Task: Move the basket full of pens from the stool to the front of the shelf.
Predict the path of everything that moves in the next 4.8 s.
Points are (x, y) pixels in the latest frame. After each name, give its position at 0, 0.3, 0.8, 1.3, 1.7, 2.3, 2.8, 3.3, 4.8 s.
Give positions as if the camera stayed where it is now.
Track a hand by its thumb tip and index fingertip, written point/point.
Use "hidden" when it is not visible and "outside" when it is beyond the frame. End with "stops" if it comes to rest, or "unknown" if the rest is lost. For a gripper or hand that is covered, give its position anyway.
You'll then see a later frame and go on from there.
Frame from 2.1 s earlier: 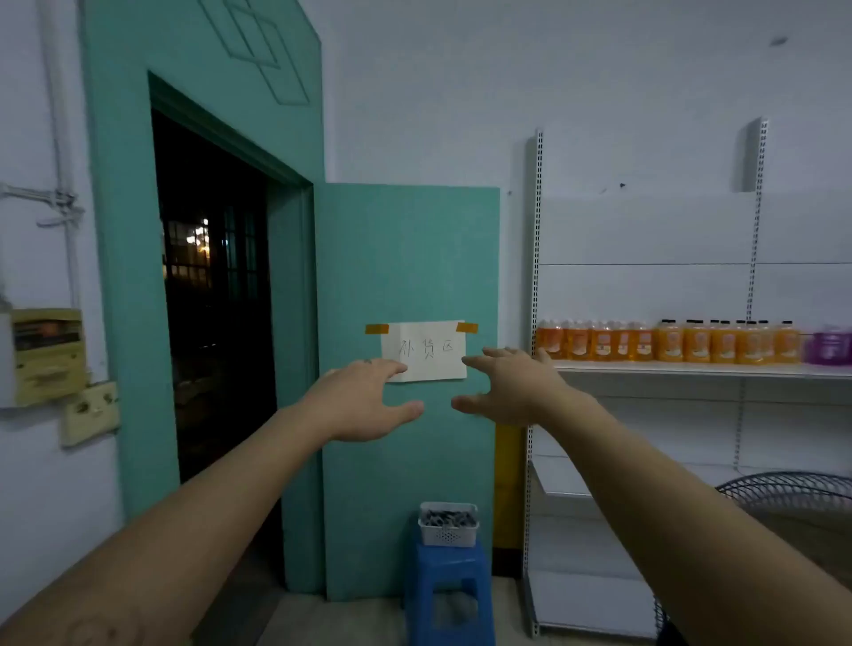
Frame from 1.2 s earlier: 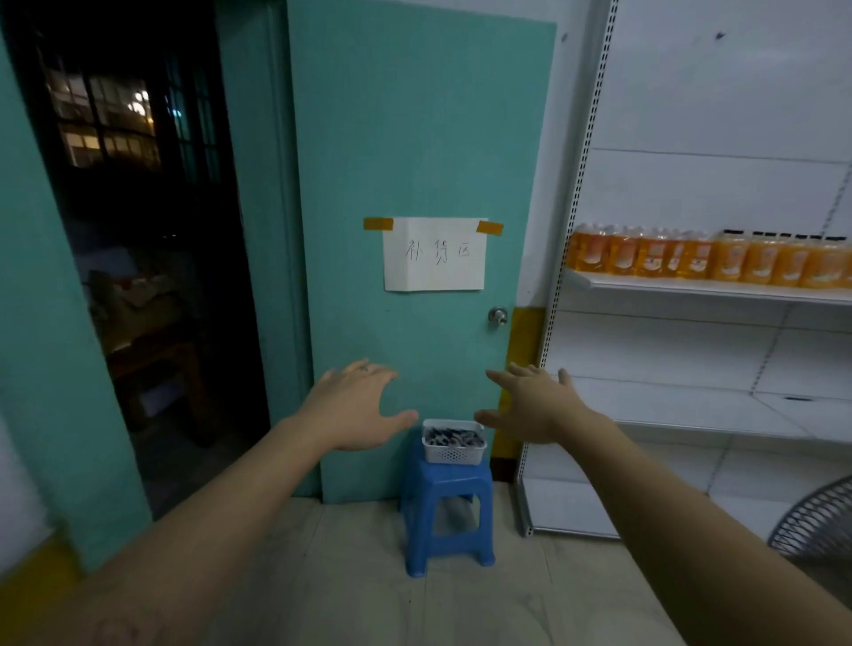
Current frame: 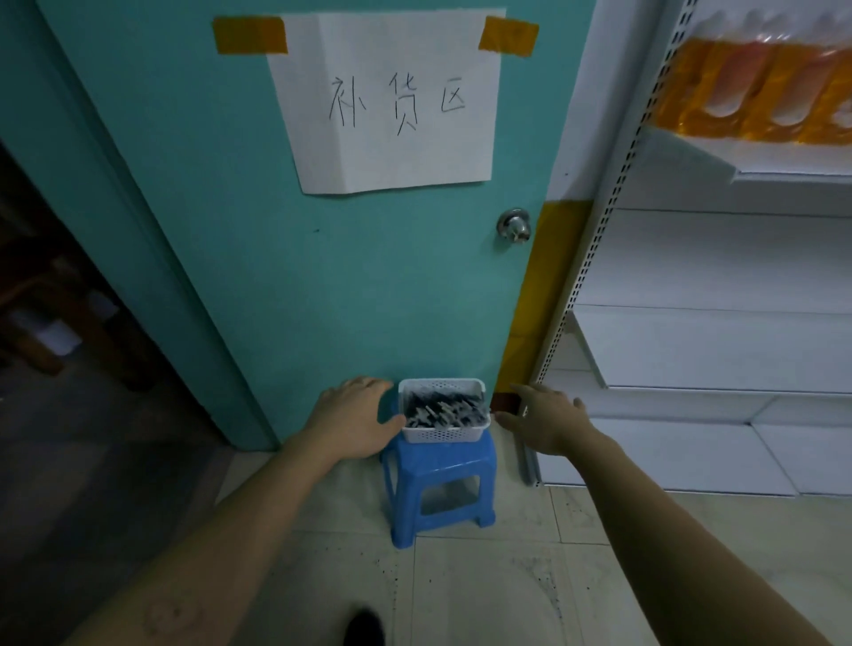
white plastic basket of pens: (443, 410) (443, 410) (443, 410) (443, 411) (442, 413) (432, 386) (355, 314) (136, 398) hidden
left hand: (404, 414)/(389, 379) (400, 379)/(390, 367) (404, 386)/(393, 382) (411, 400)/(402, 409) (412, 406)/(399, 413) (385, 375)/(386, 394) (301, 322)/(297, 338) (15, 482)/(20, 512) unknown
right hand: (492, 410)/(512, 380) (468, 382)/(485, 366) (457, 389)/(472, 381) (472, 394)/(483, 402) (473, 399)/(478, 406) (476, 371)/(476, 378) (398, 287)/(409, 301) (187, 320)/(220, 331) unknown

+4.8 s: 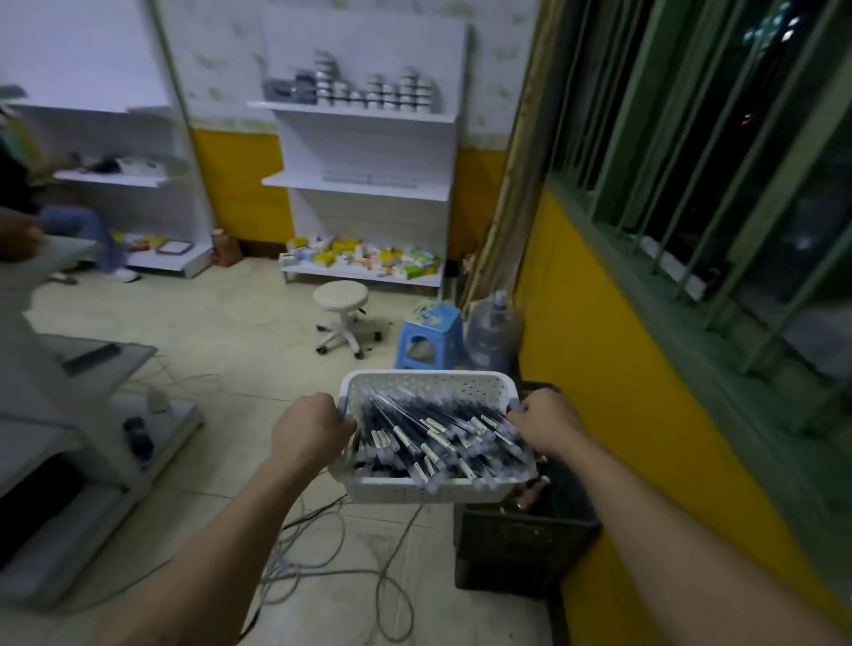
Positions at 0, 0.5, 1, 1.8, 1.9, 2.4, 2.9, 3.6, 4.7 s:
white plastic basket of pens: (431, 437) (355, 323) (344, 263) (331, 211) (330, 206) (340, 187) (346, 184) (357, 215) (360, 295)
left hand: (343, 415)/(325, 430) (293, 311)/(279, 321) (297, 252)/(287, 258) (299, 204)/(293, 210) (299, 199)/(293, 204) (314, 182)/(309, 183) (324, 181)/(318, 183) (338, 209)/(334, 214) (347, 291)/(345, 292)
right hand: (511, 408)/(527, 431) (408, 304)/(417, 304) (384, 248)/(391, 249) (360, 203)/(365, 200) (358, 198)/(362, 194) (365, 184)/(368, 181) (369, 182)/(370, 177) (377, 213)/(377, 212) (375, 297)/(374, 296)

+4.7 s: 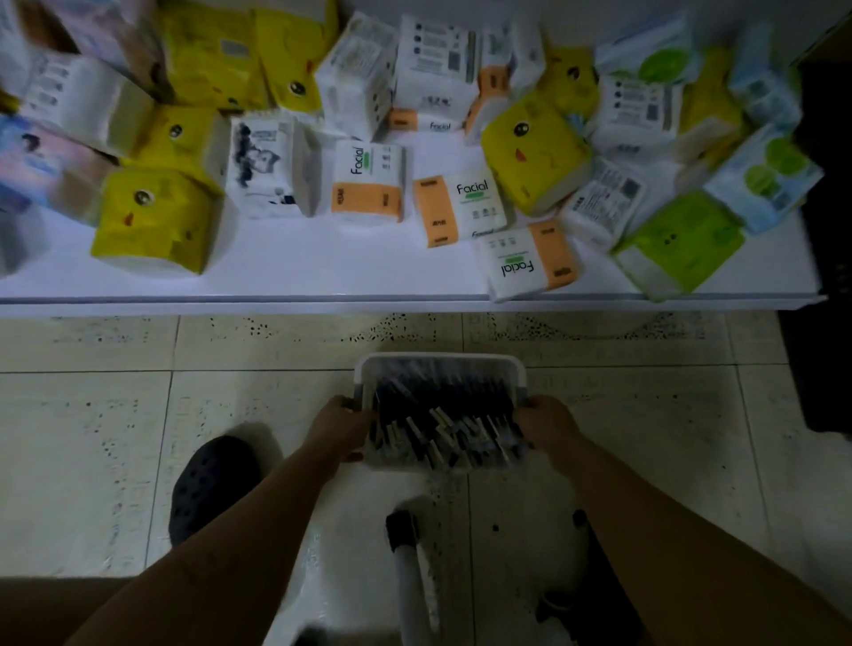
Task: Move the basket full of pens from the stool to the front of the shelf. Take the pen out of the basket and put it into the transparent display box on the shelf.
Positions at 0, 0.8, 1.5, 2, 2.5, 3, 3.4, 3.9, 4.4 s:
left hand: (376, 409)/(363, 408) (434, 433)/(419, 375) (450, 506)/(415, 439) (427, 428)/(424, 431) (427, 396)/(417, 394) (426, 396)/(424, 400) (426, 405)/(429, 404) (456, 387)/(454, 395) unknown
right hand: (518, 421)/(517, 430) (509, 421)/(520, 398) (532, 509)/(552, 444) (470, 423)/(483, 412) (477, 417)/(484, 393) (478, 414)/(485, 411) (484, 422)/(496, 432) (523, 414)/(534, 420) unknown

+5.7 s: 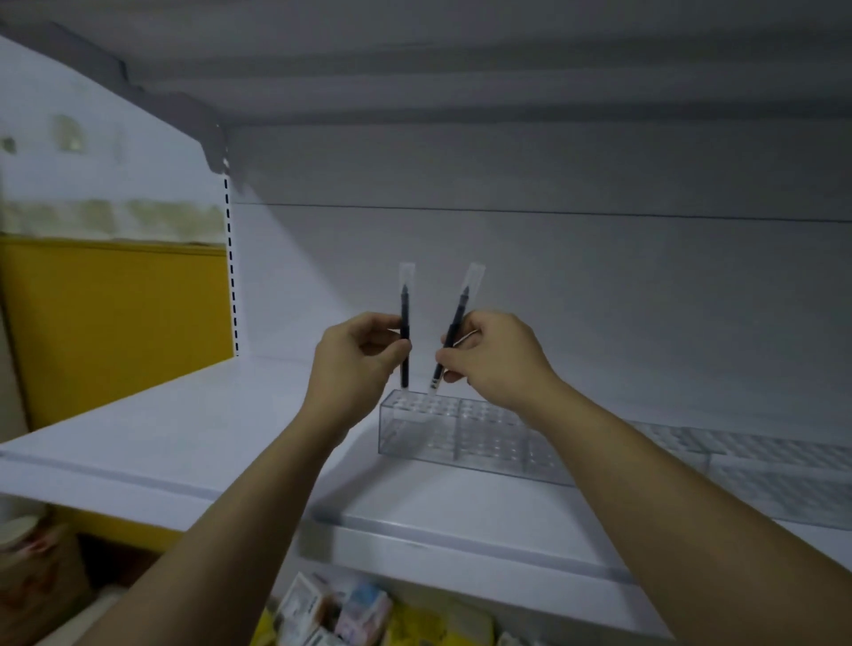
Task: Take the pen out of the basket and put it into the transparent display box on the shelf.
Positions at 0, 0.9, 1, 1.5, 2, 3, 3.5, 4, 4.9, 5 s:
black pen with clear cap: (405, 326) (415, 363) (412, 362) (408, 372) (409, 376) (405, 369) stops
black pen with clear cap: (455, 326) (443, 333) (445, 337) (426, 362) (423, 377) (420, 368) stops
left hand: (404, 341)/(407, 321) (407, 371)/(414, 358) (406, 370)/(411, 358) (403, 381)/(408, 370) (400, 372)/(410, 371) (389, 386)/(381, 369) outside outside outside outside
right hand: (438, 352)/(442, 346) (425, 351)/(430, 348) (425, 358)/(430, 353) (411, 383)/(419, 389) (414, 361)/(422, 363) (420, 356)/(451, 329) outside outside outside outside

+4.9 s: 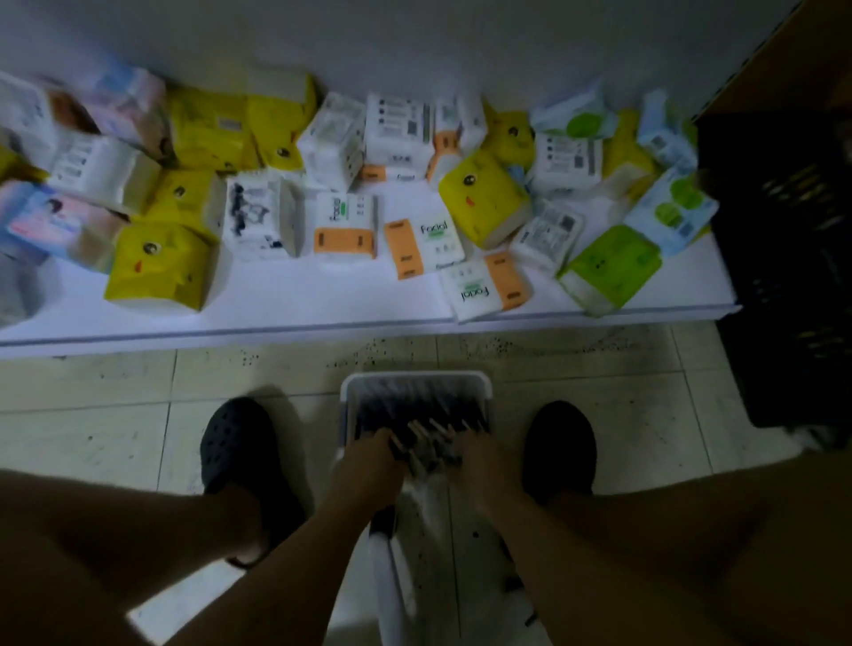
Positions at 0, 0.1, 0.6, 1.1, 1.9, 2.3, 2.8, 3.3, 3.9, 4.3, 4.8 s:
black pen with clear cap: hidden hidden hidden hidden (374, 403) (329, 352) hidden hidden hidden hidden hidden
black pen with clear cap: hidden hidden hidden hidden (424, 392) (392, 327) hidden hidden hidden hidden hidden
left hand: (403, 449)/(401, 444) (405, 432)/(405, 413) (420, 441)/(400, 411) (382, 433)/(383, 435) (377, 407)/(380, 405) (343, 362)/(325, 364) unknown
right hand: (446, 454)/(448, 448) (445, 430)/(450, 416) (444, 426)/(445, 419) (439, 428)/(449, 424) (429, 415)/(419, 414) (392, 373)/(398, 367) unknown

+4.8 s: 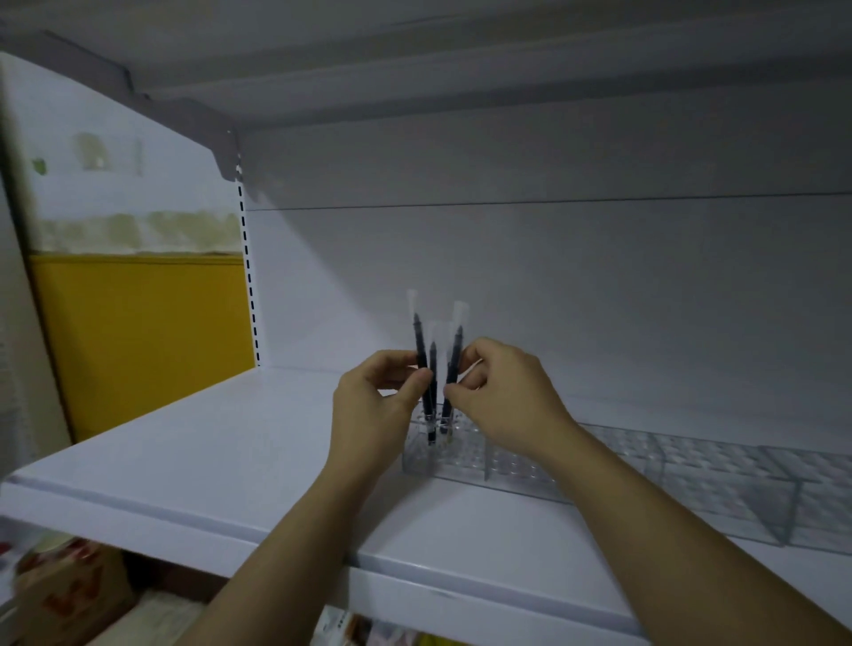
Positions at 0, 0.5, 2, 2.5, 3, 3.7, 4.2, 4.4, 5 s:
black pen with clear cap: (422, 361) (427, 370) (426, 392) (426, 392) hidden hidden hidden hidden hidden
black pen with clear cap: (453, 366) (446, 388) (443, 391) (443, 391) hidden hidden hidden hidden hidden
left hand: (428, 370)/(428, 358) (428, 387)/(427, 379) (437, 437)/(418, 405) outside outside outside outside outside outside
right hand: (443, 383)/(453, 374) (441, 406)/(448, 407) (482, 430)/(491, 395) outside outside outside outside outside outside

